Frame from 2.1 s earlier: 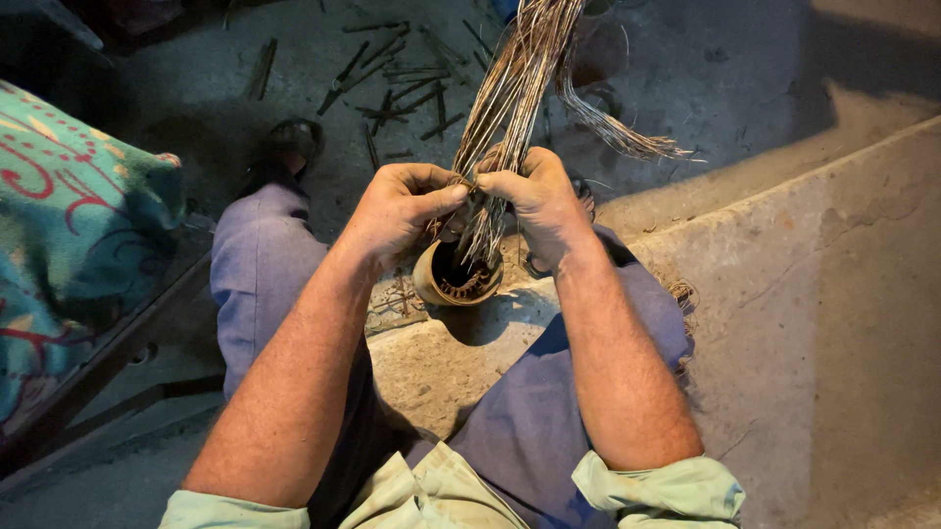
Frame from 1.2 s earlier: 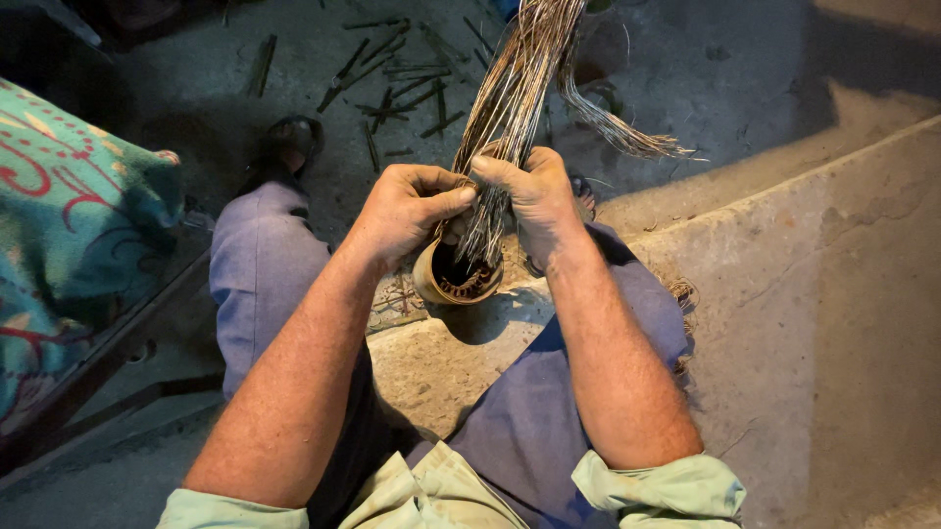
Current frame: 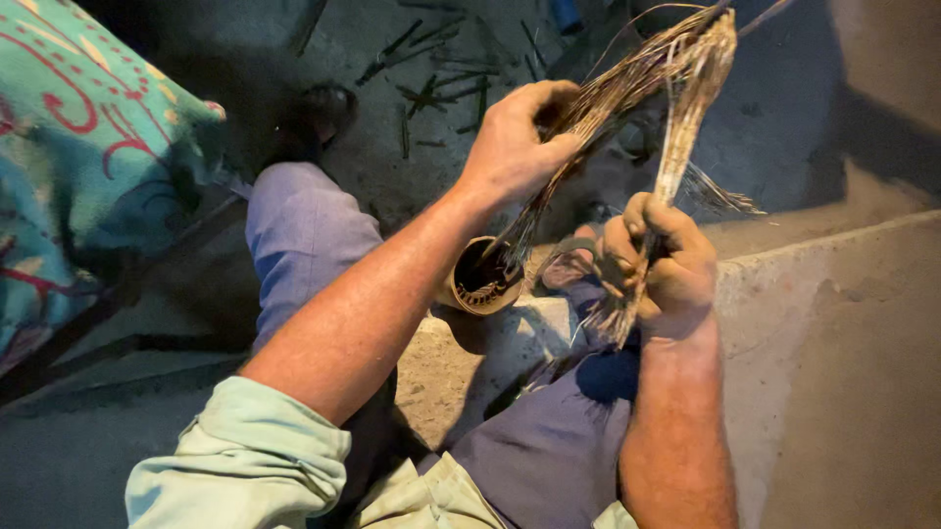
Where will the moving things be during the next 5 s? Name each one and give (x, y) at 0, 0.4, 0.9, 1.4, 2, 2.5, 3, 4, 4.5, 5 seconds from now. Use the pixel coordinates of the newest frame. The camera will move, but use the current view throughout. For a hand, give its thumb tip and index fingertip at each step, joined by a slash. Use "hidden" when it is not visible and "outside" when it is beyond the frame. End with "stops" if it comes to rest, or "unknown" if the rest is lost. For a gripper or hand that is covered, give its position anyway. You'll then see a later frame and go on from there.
bundle of copper wire strands: (681, 118) (713, 116) (729, 118) (725, 119) (678, 120) (623, 125) (620, 137) (649, 127) (644, 131) (622, 131)
left hand: (573, 135)/(570, 88) (643, 150)/(639, 52) (685, 115)/(713, 67) (704, 96)/(706, 68) (643, 132)/(636, 114) (639, 100)/(644, 72) (589, 151)/(575, 140) (572, 225)/(575, 245) (546, 234)/(557, 216) (531, 235)/(528, 213)
right hand: (661, 197)/(642, 228) (705, 214)/(687, 257) (700, 218)/(682, 268) (684, 213)/(666, 254) (631, 199)/(609, 228) (560, 183)/(534, 218) (592, 196)/(571, 208) (624, 215)/(606, 214) (586, 217)/(578, 211) (559, 206)/(554, 207)

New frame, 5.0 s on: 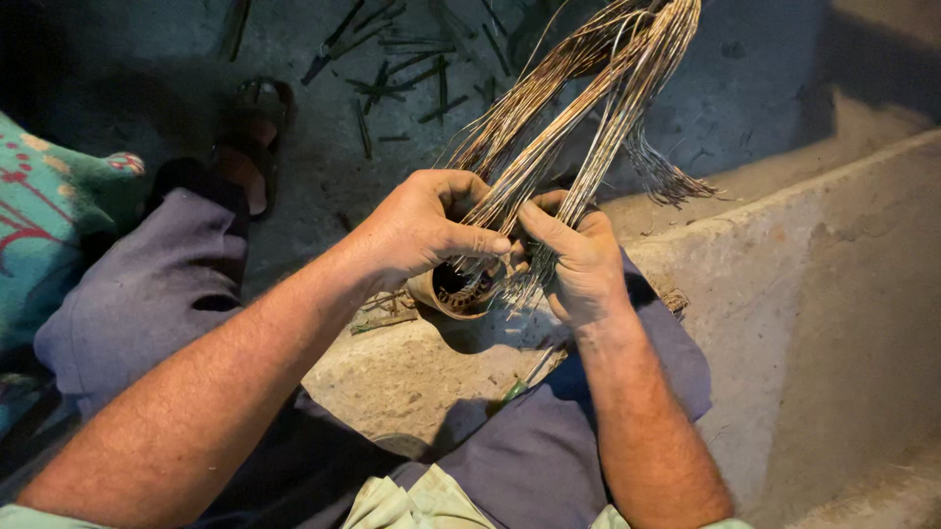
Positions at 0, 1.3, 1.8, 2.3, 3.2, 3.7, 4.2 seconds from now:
left hand: (506, 247)/(500, 220) (495, 248)/(494, 211) (491, 245)/(491, 210) (491, 242)/(492, 208) (483, 227)/(489, 198) (484, 237)/(489, 192) (482, 229)/(486, 188)
right hand: (533, 208)/(528, 208) (534, 208)/(519, 215) (529, 210)/(514, 209) (527, 198)/(511, 203) (508, 228)/(501, 205) (515, 206)/(507, 193) (516, 207)/(505, 206)

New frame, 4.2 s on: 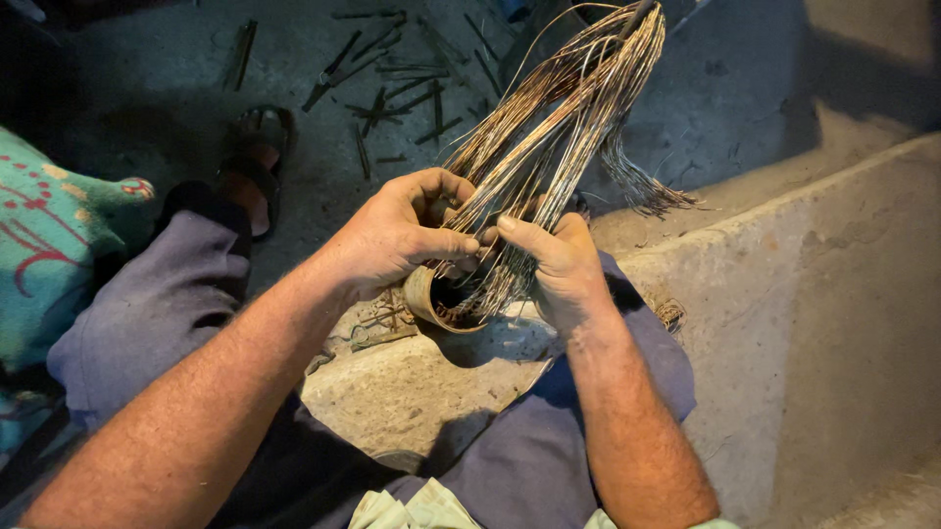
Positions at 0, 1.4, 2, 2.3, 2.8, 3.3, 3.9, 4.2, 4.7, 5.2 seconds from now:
left hand: (475, 242)/(477, 204) (478, 236)/(484, 226) (473, 232)/(478, 218) (475, 245)/(478, 218) (475, 243)/(478, 218) (478, 241)/(478, 213) (483, 257)/(480, 219) (470, 246)/(481, 211) stops

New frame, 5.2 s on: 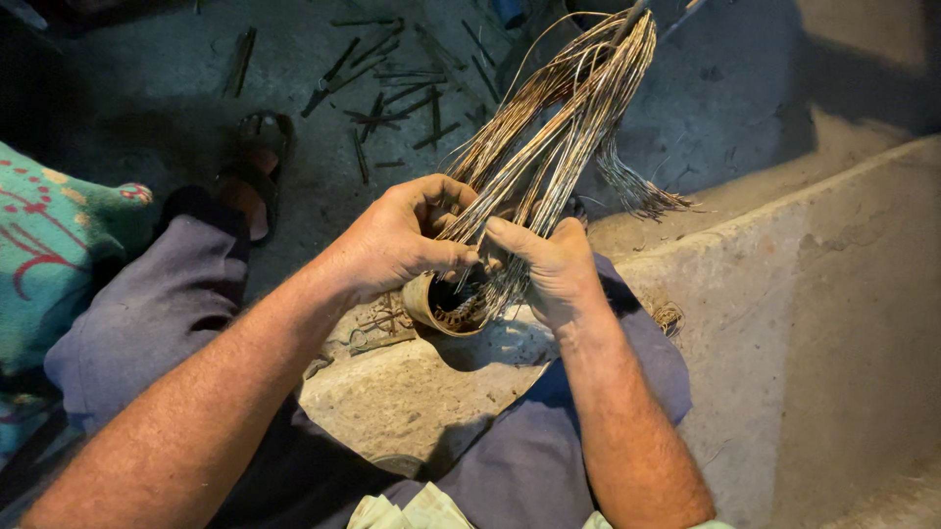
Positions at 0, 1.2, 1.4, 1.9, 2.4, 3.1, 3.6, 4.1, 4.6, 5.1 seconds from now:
left hand: (475, 258)/(479, 208) (476, 238)/(473, 232) (485, 244)/(484, 232) (473, 248)/(480, 228) (478, 245)/(476, 229) (478, 254)/(478, 229) (482, 258)/(478, 227) (472, 247)/(483, 231) (471, 254)/(476, 226) (482, 260)/(481, 223)

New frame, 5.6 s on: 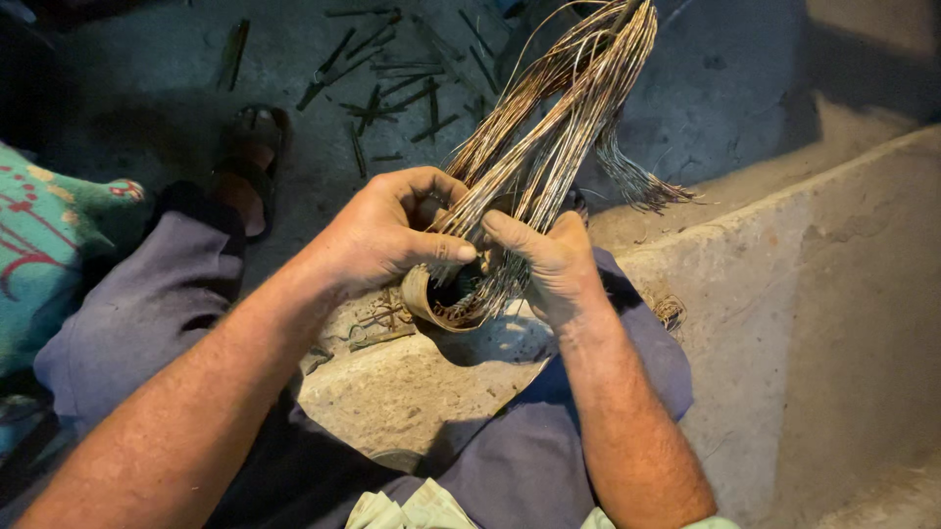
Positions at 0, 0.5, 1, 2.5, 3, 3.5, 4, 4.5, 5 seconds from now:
right hand: (496, 221)/(486, 207) (499, 222)/(491, 214) (497, 228)/(490, 211) (503, 223)/(485, 210) (504, 228)/(490, 221) (492, 232)/(485, 211) (500, 247)/(487, 224) (503, 224)/(488, 215) (490, 231)/(484, 208)

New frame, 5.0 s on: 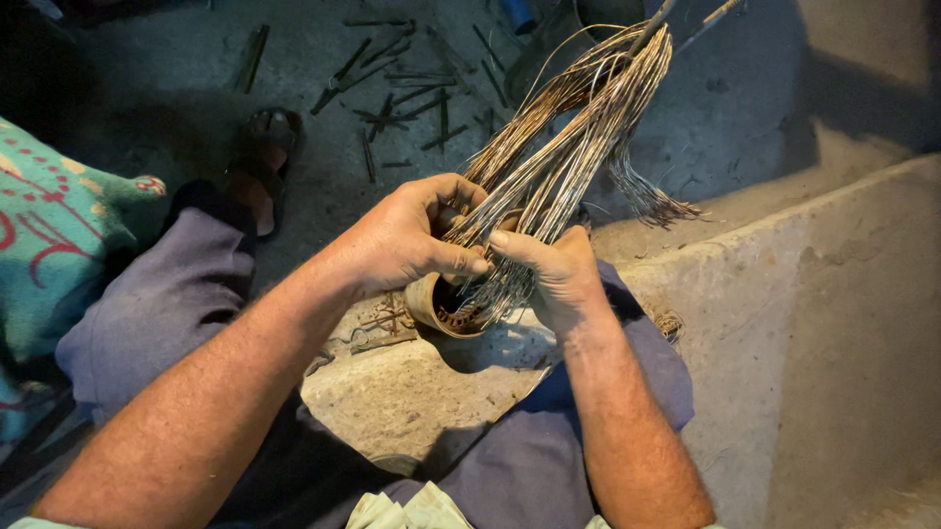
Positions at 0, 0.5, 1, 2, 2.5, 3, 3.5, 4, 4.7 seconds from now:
left hand: (483, 270)/(486, 213) (485, 269)/(494, 212) (484, 269)/(488, 217) (473, 260)/(481, 215) (479, 263)/(487, 206) (485, 261)/(487, 204) (475, 255)/(481, 207) (471, 249)/(481, 205) (477, 264)/(487, 208)

